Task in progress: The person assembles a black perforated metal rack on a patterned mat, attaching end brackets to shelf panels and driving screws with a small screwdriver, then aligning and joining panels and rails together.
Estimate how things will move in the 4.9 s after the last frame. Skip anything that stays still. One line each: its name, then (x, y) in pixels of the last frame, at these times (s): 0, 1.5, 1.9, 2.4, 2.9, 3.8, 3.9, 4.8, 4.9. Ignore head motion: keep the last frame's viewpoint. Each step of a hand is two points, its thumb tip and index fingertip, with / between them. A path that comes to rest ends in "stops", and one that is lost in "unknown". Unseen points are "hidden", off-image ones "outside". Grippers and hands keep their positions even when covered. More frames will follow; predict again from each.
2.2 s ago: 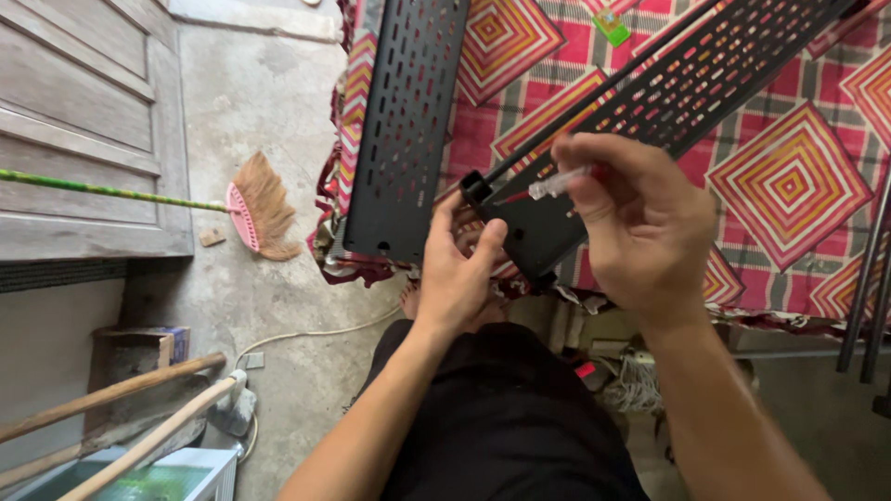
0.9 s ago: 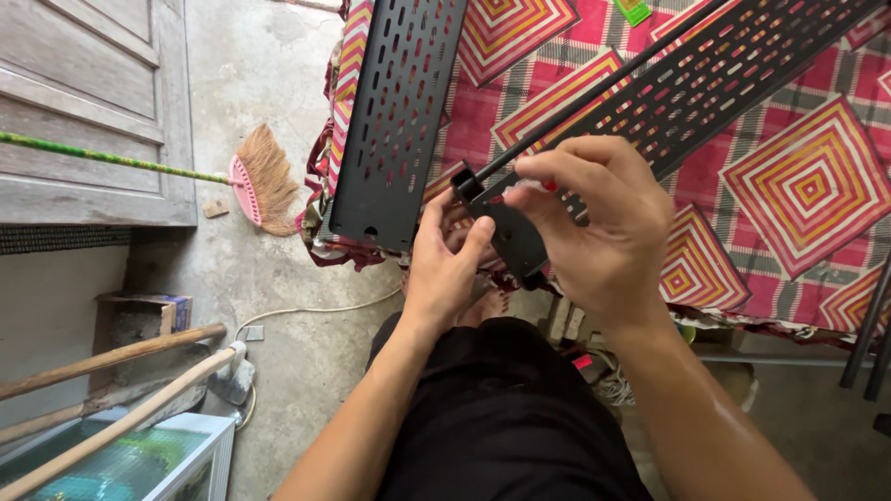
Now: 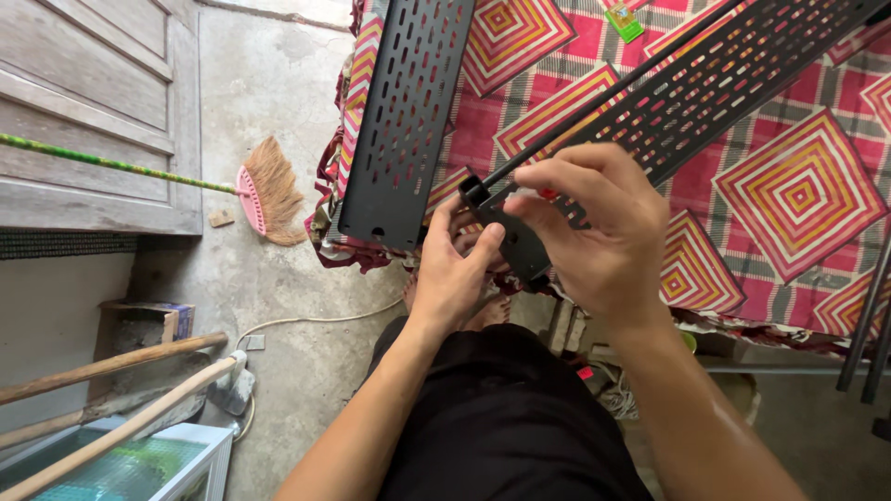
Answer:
black perforated shelf panel with rail: (682, 100) (686, 102) (683, 105) (662, 116) (661, 114) (668, 96) stops
small clear screwdriver with red cap: (526, 195) (514, 209) (512, 216) (592, 216) (683, 216) (602, 233) (600, 233) (573, 244) (578, 241)
left hand: (497, 227)/(474, 190) (498, 228)/(479, 192) (495, 230)/(474, 194) (492, 232)/(460, 195) (503, 232)/(460, 182) (504, 222)/(454, 169) stops
right hand: (512, 199)/(525, 157) (493, 209)/(499, 198) (505, 210)/(508, 198) (677, 193)/(683, 193) (671, 219)/(689, 172) (609, 238)/(636, 196) (609, 238)/(635, 196) (583, 237)/(586, 217) (585, 240)/(591, 212)

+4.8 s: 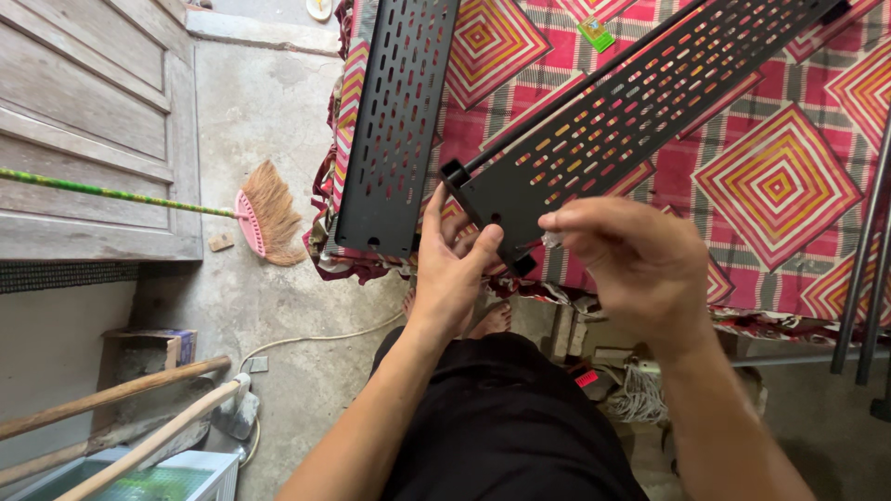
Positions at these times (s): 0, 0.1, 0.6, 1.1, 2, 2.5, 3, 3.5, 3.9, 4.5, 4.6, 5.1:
small clear screwdriver with red cap: (554, 238) (558, 234) (556, 233) (537, 232) (533, 235) (537, 232) (539, 233) (542, 229) (536, 233) (549, 221) (554, 214) (575, 203)
right hand: (564, 230)/(563, 211) (565, 233)/(568, 207) (576, 222)/(579, 200) (548, 225)/(551, 197) (536, 234)/(536, 211) (535, 234)/(542, 205) (541, 233)/(549, 208) (544, 230)/(545, 196) (542, 231)/(545, 205) (557, 212)/(570, 179) (570, 215)/(576, 175) (607, 195)/(619, 156)

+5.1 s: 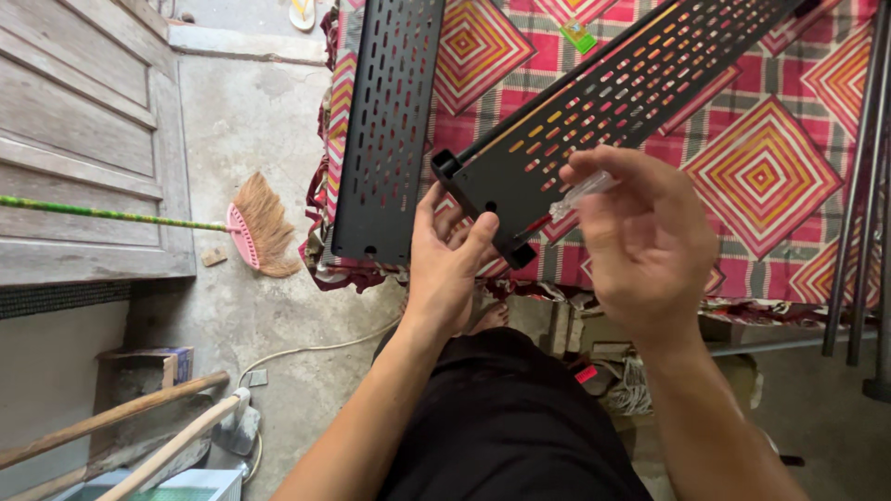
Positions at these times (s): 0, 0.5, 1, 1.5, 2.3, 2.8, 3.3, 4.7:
black perforated shelf panel with rail: (620, 95) (617, 94) (607, 104) (609, 111) (655, 76) (690, 49) (707, 29) (706, 33)
small clear screwdriver with red cap: (568, 205) (554, 226) hidden hidden (827, 92) outside outside outside
left hand: (488, 218)/(448, 180) (489, 216)/(446, 177) (479, 228)/(445, 195) (506, 243)/(457, 208) (735, 122)/(731, 41) (800, 13)/outside (803, 5)/outside (811, 1)/outside
right hand: (598, 196)/(608, 157) (524, 225)/(537, 205) (541, 222)/(553, 222) (644, 191)/(650, 190) (815, 92)/(830, 64) outside outside outside

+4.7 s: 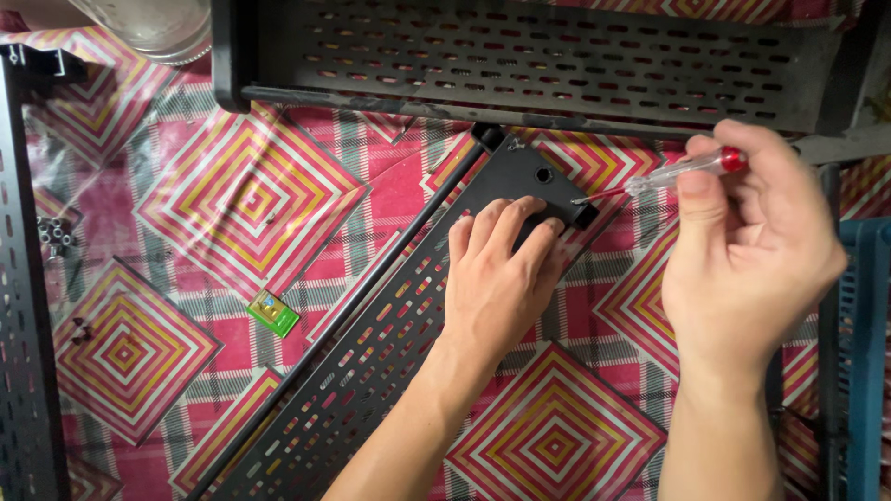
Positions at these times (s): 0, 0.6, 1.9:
small clear screwdriver with red cap: (661, 178) (632, 195) (631, 205)
right hand: (686, 162)/(732, 127) (619, 192)/(666, 157) (608, 202)/(661, 155)

